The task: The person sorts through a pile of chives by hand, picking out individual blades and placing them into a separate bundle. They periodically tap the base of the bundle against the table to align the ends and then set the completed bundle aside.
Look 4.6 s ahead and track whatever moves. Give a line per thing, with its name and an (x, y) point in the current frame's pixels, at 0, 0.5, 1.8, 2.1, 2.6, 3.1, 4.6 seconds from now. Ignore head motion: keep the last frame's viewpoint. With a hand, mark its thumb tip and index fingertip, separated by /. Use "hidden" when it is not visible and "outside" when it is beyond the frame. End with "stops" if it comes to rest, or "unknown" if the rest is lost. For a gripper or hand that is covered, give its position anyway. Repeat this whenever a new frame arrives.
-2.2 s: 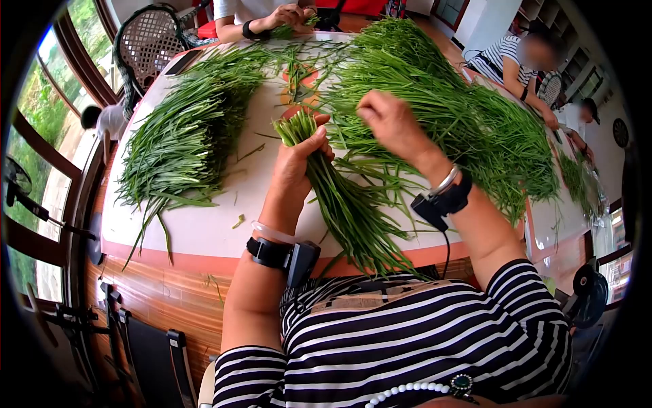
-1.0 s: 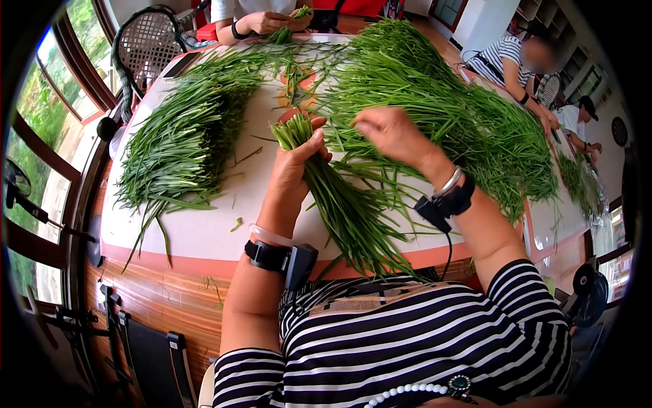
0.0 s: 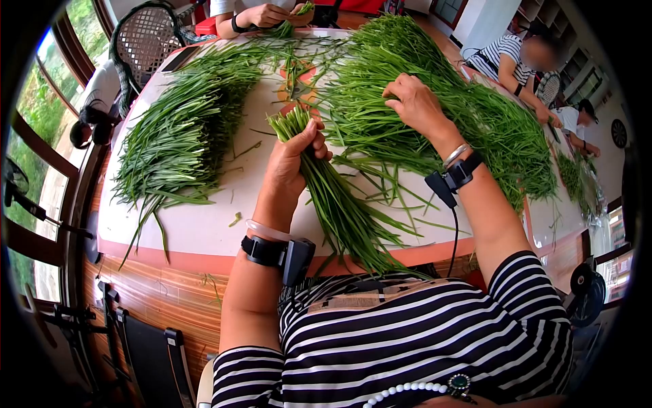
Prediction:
bundle of green chives: (328, 191) (332, 193) (332, 195) (321, 195) (332, 196) (333, 195) (316, 184)
left hand: (312, 121)/(317, 128) (321, 125)/(322, 114) (317, 126)/(316, 119) (307, 123)/(314, 125) (322, 128)/(328, 127) (323, 128)/(324, 130) (278, 114)/(287, 114)
right hand: (389, 101)/(390, 96) (362, 110)/(361, 102) (341, 148)/(341, 152) (387, 120)/(384, 120) (347, 157)/(349, 156) (429, 99)/(423, 98) (398, 111)/(404, 119)

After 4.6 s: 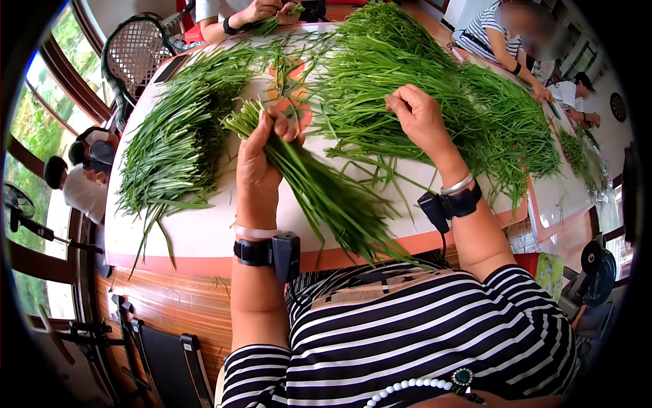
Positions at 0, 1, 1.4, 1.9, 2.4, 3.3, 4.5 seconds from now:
bundle of green chives: (308, 178) (324, 186) (314, 188) (322, 189) (326, 190) (330, 191) (344, 202)
left hand: (264, 113)/(273, 113) (296, 121)/(302, 120) (279, 117)/(287, 116) (307, 123)/(307, 119) (314, 125)/(310, 118) (316, 124)/(317, 122) (334, 139)/(335, 136)
right hand: (386, 98)/(393, 105) (355, 180)/(366, 177) (394, 121)/(391, 108) (392, 107)/(399, 102) (369, 111)/(372, 117) (352, 138)/(350, 137) (373, 111)/(379, 105)

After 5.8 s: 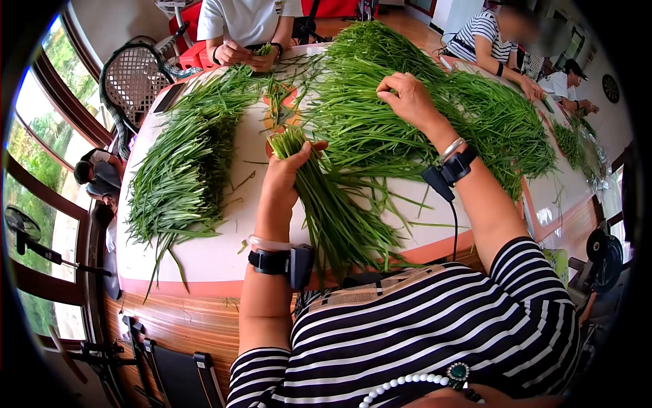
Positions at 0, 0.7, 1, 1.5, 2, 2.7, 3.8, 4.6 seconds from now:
bundle of green chives: (321, 202) (331, 200) (324, 203) (322, 204) (325, 202) (290, 214) (326, 211) (322, 209)
left hand: (308, 145)/(310, 139) (318, 146)/(316, 138) (299, 144)/(301, 137) (308, 150)/(303, 143) (309, 150)/(305, 137) (220, 156)/(232, 156) (320, 153)/(321, 150) (316, 152)/(319, 143)
right hand: (381, 93)/(383, 93) (334, 132)/(335, 126) (343, 137)/(340, 131) (319, 148)/(321, 143) (314, 143)/(315, 138) (406, 145)/(398, 142) (346, 167)/(350, 162) (365, 132)/(366, 128)

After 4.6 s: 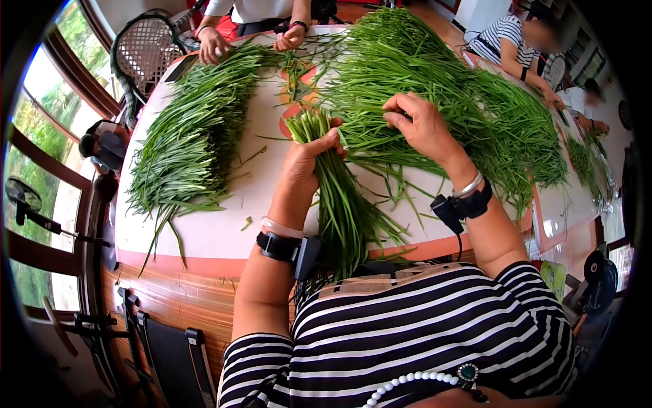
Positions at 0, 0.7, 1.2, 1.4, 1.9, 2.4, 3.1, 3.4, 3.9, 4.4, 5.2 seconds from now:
bundle of green chives: (336, 191) (341, 189) (343, 189) (353, 189) (340, 187) (316, 192) (344, 192) stops
left hand: (335, 130)/(338, 121) (325, 123)/(332, 124) (337, 127)/(344, 128) (358, 141)/(350, 128) (320, 122)/(337, 117) (290, 117)/(297, 120) (345, 134)/(346, 127) (341, 128)/(343, 131) (336, 130)/(336, 128) (335, 129)/(336, 134) (335, 130)/(337, 137)
right hand: (388, 115)/(389, 111) (356, 147)/(356, 139) (360, 141)/(365, 144) (365, 137)/(363, 118) (361, 160)/(352, 121) (427, 110)/(427, 104) (358, 142)/(359, 144) (386, 112)/(391, 111) (375, 127)/(379, 124) (409, 100)/(412, 99) (380, 106)/(381, 102)

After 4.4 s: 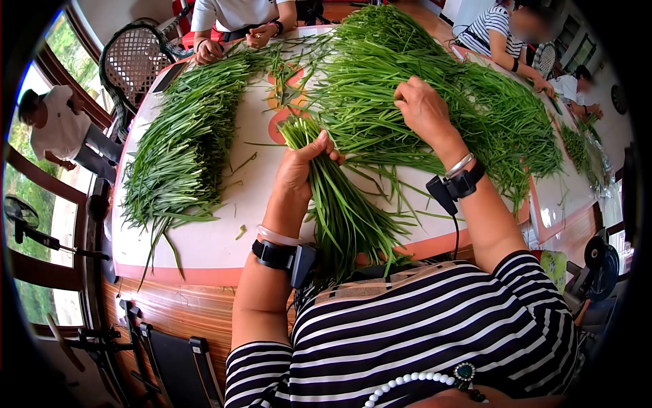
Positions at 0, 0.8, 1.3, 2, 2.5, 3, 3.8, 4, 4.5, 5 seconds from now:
bundle of green chives: (332, 195) (334, 195) (336, 195) (338, 194) (331, 194) (305, 192) (303, 200) (305, 200) (313, 199) (328, 202)
left hand: (324, 132)/(325, 137) (323, 133)/(326, 141) (324, 134)/(330, 127) (340, 143)/(337, 137) (321, 132)/(324, 130) (263, 125)/(275, 122) (290, 128)/(297, 132) (296, 128)/(300, 134) (307, 131)/(308, 130) (337, 141)/(344, 140)
right hand: (399, 98)/(401, 97) (369, 106)/(370, 102) (357, 119)/(359, 124) (356, 130)/(355, 124) (359, 108)/(361, 106) (385, 117)/(385, 114) (396, 129)/(393, 123) (397, 120)/(394, 118) (399, 85)/(401, 88) (382, 107)/(380, 117)

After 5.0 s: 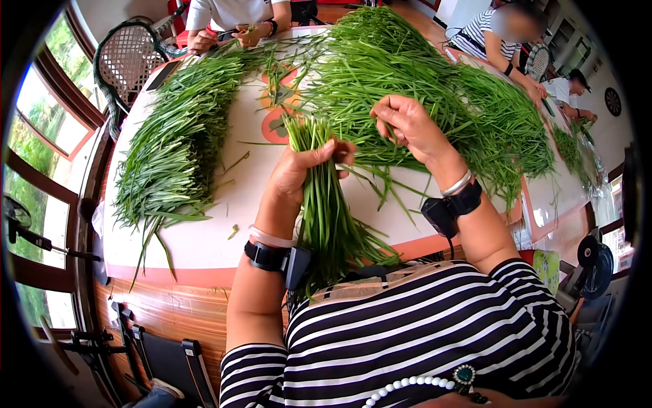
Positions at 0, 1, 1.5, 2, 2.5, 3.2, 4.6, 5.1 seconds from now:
left hand: (331, 139)/(338, 138) (310, 132)/(321, 130) (322, 135)/(326, 132) (325, 137)/(327, 133) (323, 135)/(325, 137) (324, 134)/(319, 128) (309, 130)/(310, 124) (317, 131)/(312, 121)
right hand: (376, 105)/(375, 116) (425, 144)/(425, 139) (424, 133)/(415, 121) (344, 159)/(344, 160) (377, 115)/(384, 115) (356, 93)/(363, 85) (327, 130)/(333, 133) (327, 130)/(335, 128)

